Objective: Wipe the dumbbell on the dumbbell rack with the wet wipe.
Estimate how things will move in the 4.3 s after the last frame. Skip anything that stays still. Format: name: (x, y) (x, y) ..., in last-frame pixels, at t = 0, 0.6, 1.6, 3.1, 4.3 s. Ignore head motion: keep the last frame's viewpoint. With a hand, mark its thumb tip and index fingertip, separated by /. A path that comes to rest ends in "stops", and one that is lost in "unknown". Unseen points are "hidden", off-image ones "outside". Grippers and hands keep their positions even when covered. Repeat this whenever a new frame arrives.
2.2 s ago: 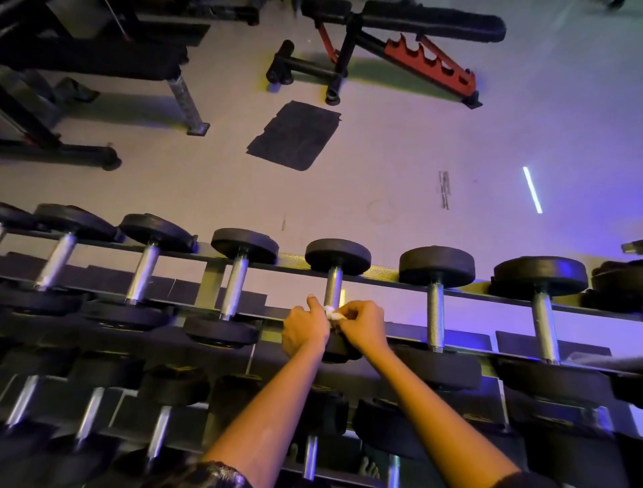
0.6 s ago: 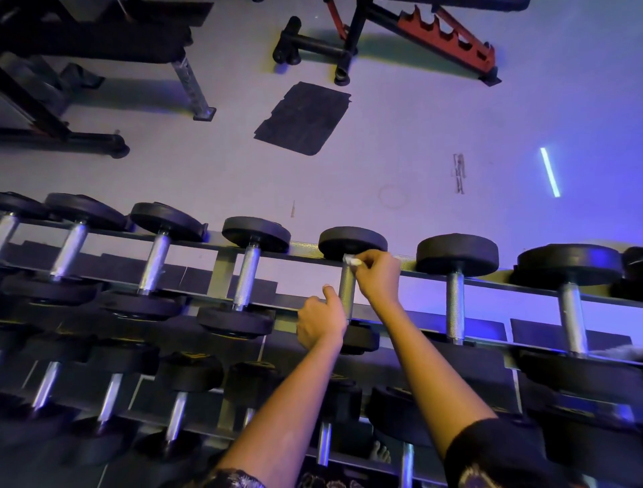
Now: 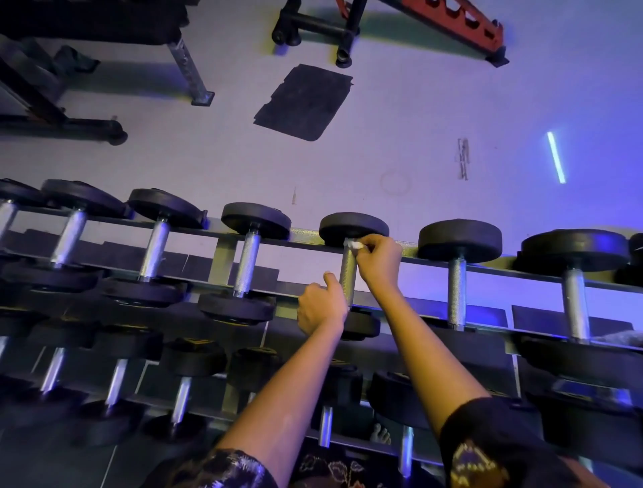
small crumpled white wet wipe: (355, 244) (354, 243) (339, 297) (351, 249) (351, 249)
left hand: (325, 270)/(329, 291) (324, 271)/(331, 293) (325, 309)/(328, 318) (307, 295)/(319, 302) (307, 288)/(320, 302)
right hand: (360, 246)/(356, 244) (357, 247)/(354, 245) (338, 294)/(343, 295) (350, 248)/(351, 253) (350, 247)/(352, 254)

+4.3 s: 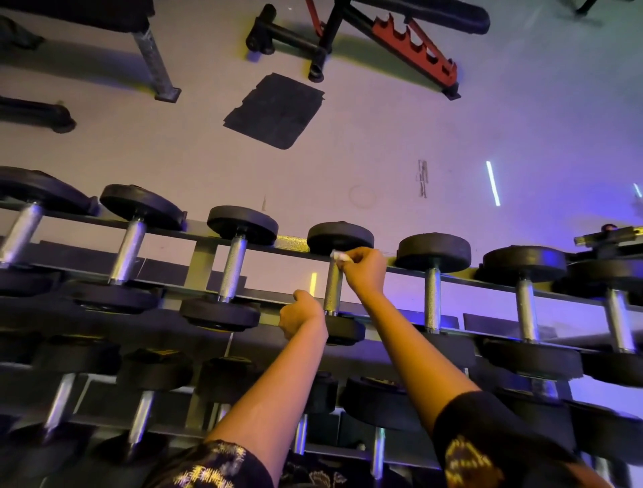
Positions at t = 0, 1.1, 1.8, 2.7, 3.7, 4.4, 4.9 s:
small crumpled white wet wipe: (340, 257) (460, 326) (444, 314) (443, 279) (438, 318) (442, 298) (442, 321)
left hand: (296, 294)/(309, 308) (413, 318)/(422, 332) (420, 308)/(410, 323) (415, 306)/(417, 325) (415, 305)/(407, 322) (415, 306)/(411, 323) (417, 305)/(419, 324)
right hand: (339, 255)/(341, 261) (456, 318)/(458, 333) (446, 310)/(446, 316) (441, 277)/(441, 281) (436, 314)/(439, 318) (438, 294)/(441, 301) (438, 320)/(445, 325)

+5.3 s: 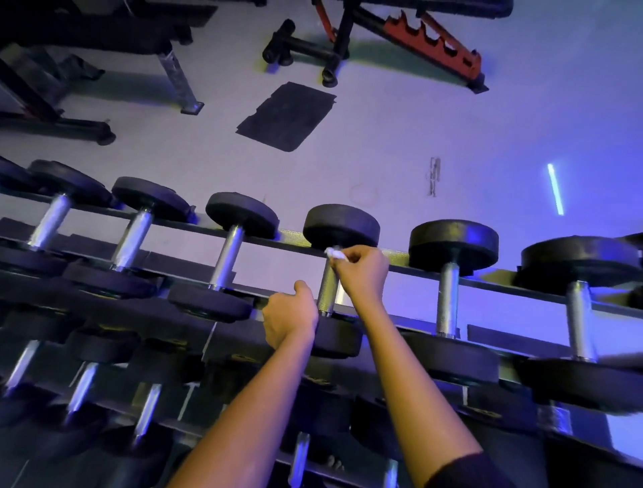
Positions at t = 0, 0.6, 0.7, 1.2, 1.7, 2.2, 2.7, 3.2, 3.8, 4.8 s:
small crumpled white wet wipe: (335, 254) (328, 262) (329, 262) (326, 284) (331, 261) (337, 252) (330, 287) (330, 288) (325, 298) (335, 253)
left hand: (295, 282)/(297, 303) (294, 283)/(296, 305) (295, 283)/(296, 303) (294, 283)/(297, 303) (295, 283)/(301, 301) (294, 287)/(299, 302) (310, 311)/(313, 320) (310, 312)/(311, 319) (294, 303)/(300, 309) (286, 300)/(294, 307)
right hand: (330, 249)/(333, 262) (328, 261)/(328, 263) (329, 261)/(331, 262) (321, 276)/(328, 286) (327, 254)/(332, 265) (334, 249)/(338, 252) (332, 287)/(331, 288) (331, 284)/(332, 285) (323, 300)/(332, 302) (337, 247)/(338, 257)

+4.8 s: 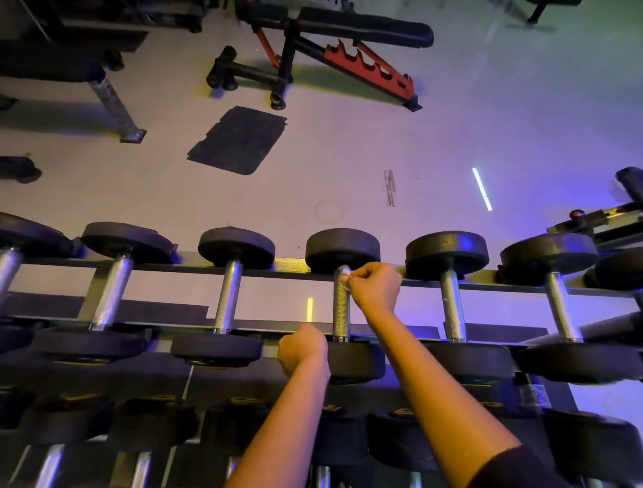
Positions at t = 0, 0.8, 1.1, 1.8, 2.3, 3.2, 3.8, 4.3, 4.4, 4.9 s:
small crumpled white wet wipe: (345, 276) (343, 269) (343, 317) (345, 307) (341, 318) (477, 321) (455, 273) (460, 271) (458, 277) (456, 271)
left hand: (301, 331)/(310, 338) (303, 331)/(313, 337) (302, 331)/(312, 337) (299, 332)/(308, 338) (301, 328)/(311, 338) (447, 318)/(450, 327) (438, 315)/(444, 326) stops
right hand: (345, 269)/(349, 279) (342, 265)/(347, 276) (338, 321)/(348, 327) (340, 309)/(348, 315) (336, 318)/(348, 325) (473, 323)/(487, 332) (455, 275)/(456, 277) (458, 279)/(464, 276) (459, 286)/(463, 284) (457, 276)/(463, 272)

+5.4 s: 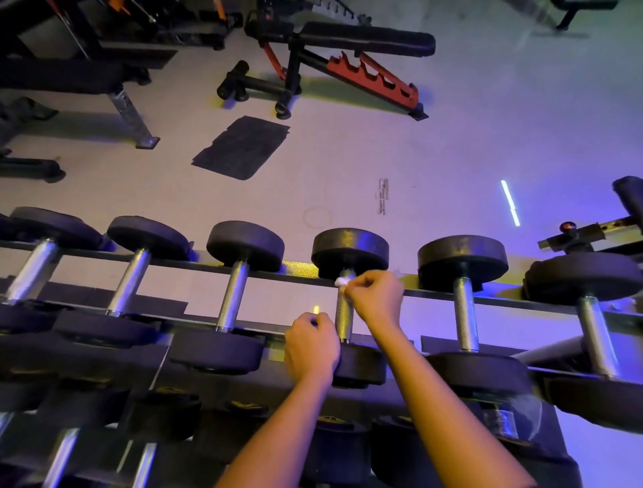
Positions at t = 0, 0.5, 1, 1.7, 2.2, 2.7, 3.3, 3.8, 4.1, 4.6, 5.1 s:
small crumpled white wet wipe: (343, 283) (340, 303) (334, 307) (345, 273) (349, 271) (349, 288) (346, 271) (345, 326) (347, 322) (348, 322) (350, 310)
left hand: (317, 312)/(328, 323) (315, 313)/(327, 325) (306, 306)/(292, 299) (313, 310)/(307, 303) (313, 310)/(308, 304) (313, 310)/(308, 303) (313, 309)/(308, 303) (314, 310)/(309, 304) (313, 310)/(308, 304) (315, 311)/(311, 305) (318, 311)/(318, 309)
right hand: (344, 287)/(344, 290) (341, 304)/(343, 311) (334, 303)/(337, 302) (345, 274)/(351, 273) (345, 276)/(353, 272) (343, 293)/(351, 293) (343, 268)/(348, 275) (338, 329)/(353, 332) (341, 324)/(355, 331) (341, 325)/(353, 335) (342, 317)/(353, 324)

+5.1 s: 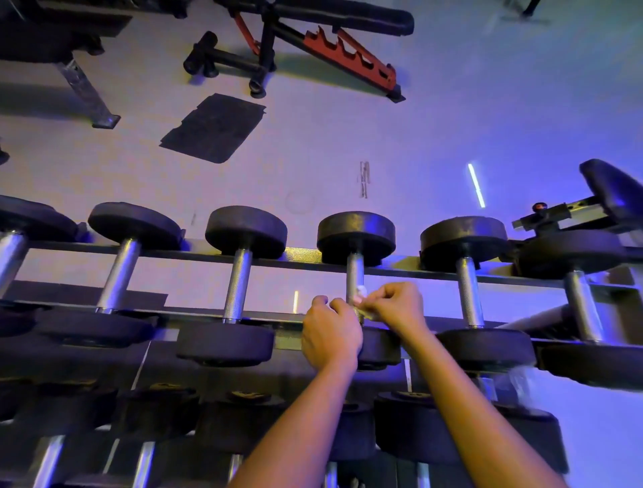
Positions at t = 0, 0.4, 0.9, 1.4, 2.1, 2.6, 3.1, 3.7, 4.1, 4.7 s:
small crumpled white wet wipe: (361, 294) (361, 262) (411, 297) (496, 311) (479, 273) (477, 259) (477, 265) (475, 263) (480, 305) (482, 306)
left hand: (330, 296)/(328, 294) (332, 296)/(336, 300) (402, 294)/(390, 297) (462, 304)/(459, 320) (459, 303)/(463, 317) (457, 303)/(459, 313) stops
right hand: (353, 301)/(365, 307) (356, 260)/(366, 269) (403, 306)/(420, 311) (500, 319)/(506, 319) (475, 279)/(482, 280) (476, 264)/(480, 264) (478, 267)/(481, 266) (473, 272)/(484, 268) (480, 317)/(486, 316) (479, 315)/(492, 316)

